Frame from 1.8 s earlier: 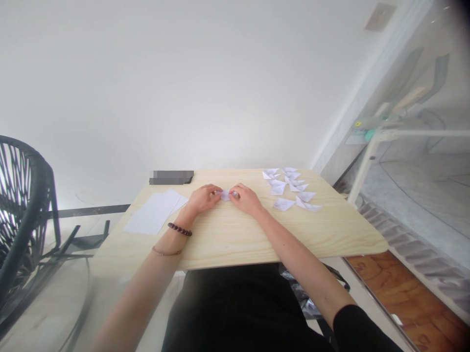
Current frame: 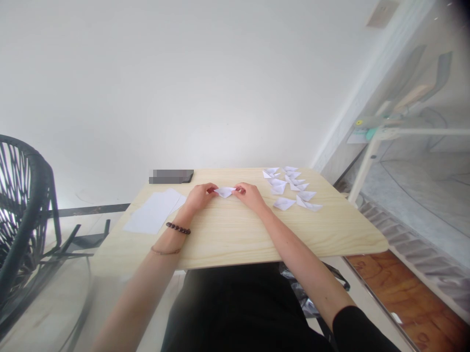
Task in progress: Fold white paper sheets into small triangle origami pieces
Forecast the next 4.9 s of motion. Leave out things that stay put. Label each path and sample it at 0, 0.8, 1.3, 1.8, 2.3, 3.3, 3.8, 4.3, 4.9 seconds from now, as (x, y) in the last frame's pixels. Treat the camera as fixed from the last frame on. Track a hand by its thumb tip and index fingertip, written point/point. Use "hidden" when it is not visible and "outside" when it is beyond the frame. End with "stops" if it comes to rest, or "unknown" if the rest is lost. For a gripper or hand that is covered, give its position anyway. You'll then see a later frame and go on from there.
folded white paper boat: (225, 192) (226, 194) (226, 191) (226, 192) (226, 192) (248, 174) stops
right hand: (234, 192)/(234, 190) (236, 190)/(234, 191) (238, 188)/(234, 189) (237, 188)/(234, 190) (236, 189)/(234, 190) (258, 167)/(257, 169) (262, 168)/(262, 169) (233, 181)/(231, 181) (230, 193)/(226, 191)

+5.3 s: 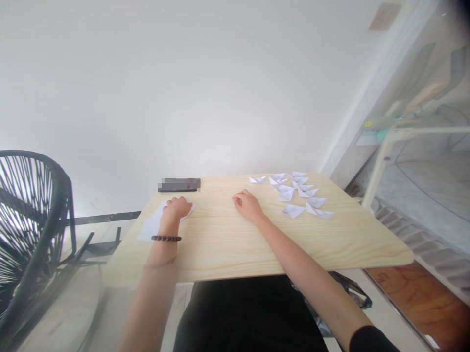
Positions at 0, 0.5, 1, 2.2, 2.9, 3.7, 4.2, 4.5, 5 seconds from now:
white paper sheet: (159, 220) (164, 218) (165, 214) (184, 200) (190, 204) (199, 197) (214, 191) (221, 190) (227, 197)
left hand: (190, 203)/(184, 201) (190, 202)/(175, 201) (178, 197)/(176, 197) (210, 192)/(206, 189) (216, 202)/(215, 187) (217, 200)/(216, 182) (225, 196)/(217, 171) (216, 200)/(222, 174) (219, 197)/(231, 197)

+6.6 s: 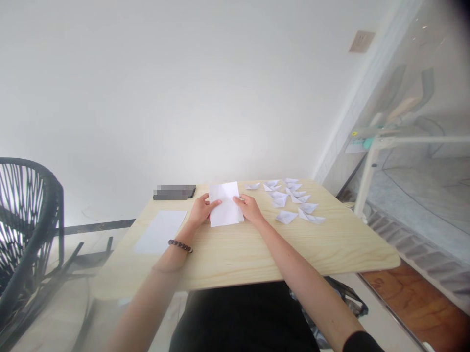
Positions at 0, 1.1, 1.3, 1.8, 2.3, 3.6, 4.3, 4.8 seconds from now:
left hand: (221, 202)/(219, 198) (221, 205)/(223, 203) (219, 203)/(222, 203) (216, 198)/(221, 203) (218, 201)/(221, 199) (210, 192)/(219, 197) (213, 194)/(218, 200) (221, 205)/(220, 198)

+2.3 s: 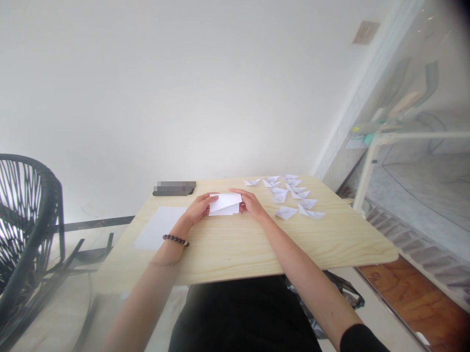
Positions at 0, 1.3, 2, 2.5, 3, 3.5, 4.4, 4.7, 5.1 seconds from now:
left hand: (218, 197)/(221, 195) (209, 188)/(219, 193) (212, 190)/(217, 196) (221, 201)/(220, 195) stops

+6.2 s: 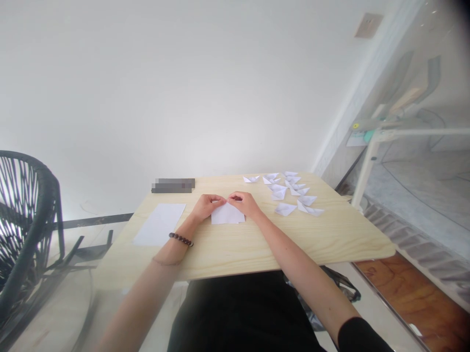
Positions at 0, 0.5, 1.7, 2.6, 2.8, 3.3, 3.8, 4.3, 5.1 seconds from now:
white paper sheet: (228, 212) (225, 213) (220, 206) (226, 209) (225, 209) (229, 206) (230, 203) (229, 206) (227, 206)
left hand: (226, 202)/(226, 203) (226, 202)/(225, 203) (219, 195)/(219, 196) (224, 199)/(224, 200) (223, 199)/(224, 201) (221, 199)/(222, 206) (217, 198)/(218, 206) (221, 198)/(221, 202) (222, 199)/(222, 201)
right hand: (229, 201)/(228, 202) (229, 202)/(229, 204) (234, 195)/(236, 200) (230, 198)/(229, 200) (229, 198)/(229, 200) (234, 194)/(232, 195) (236, 192)/(235, 194) (233, 194)/(233, 195) (232, 196)/(231, 196)

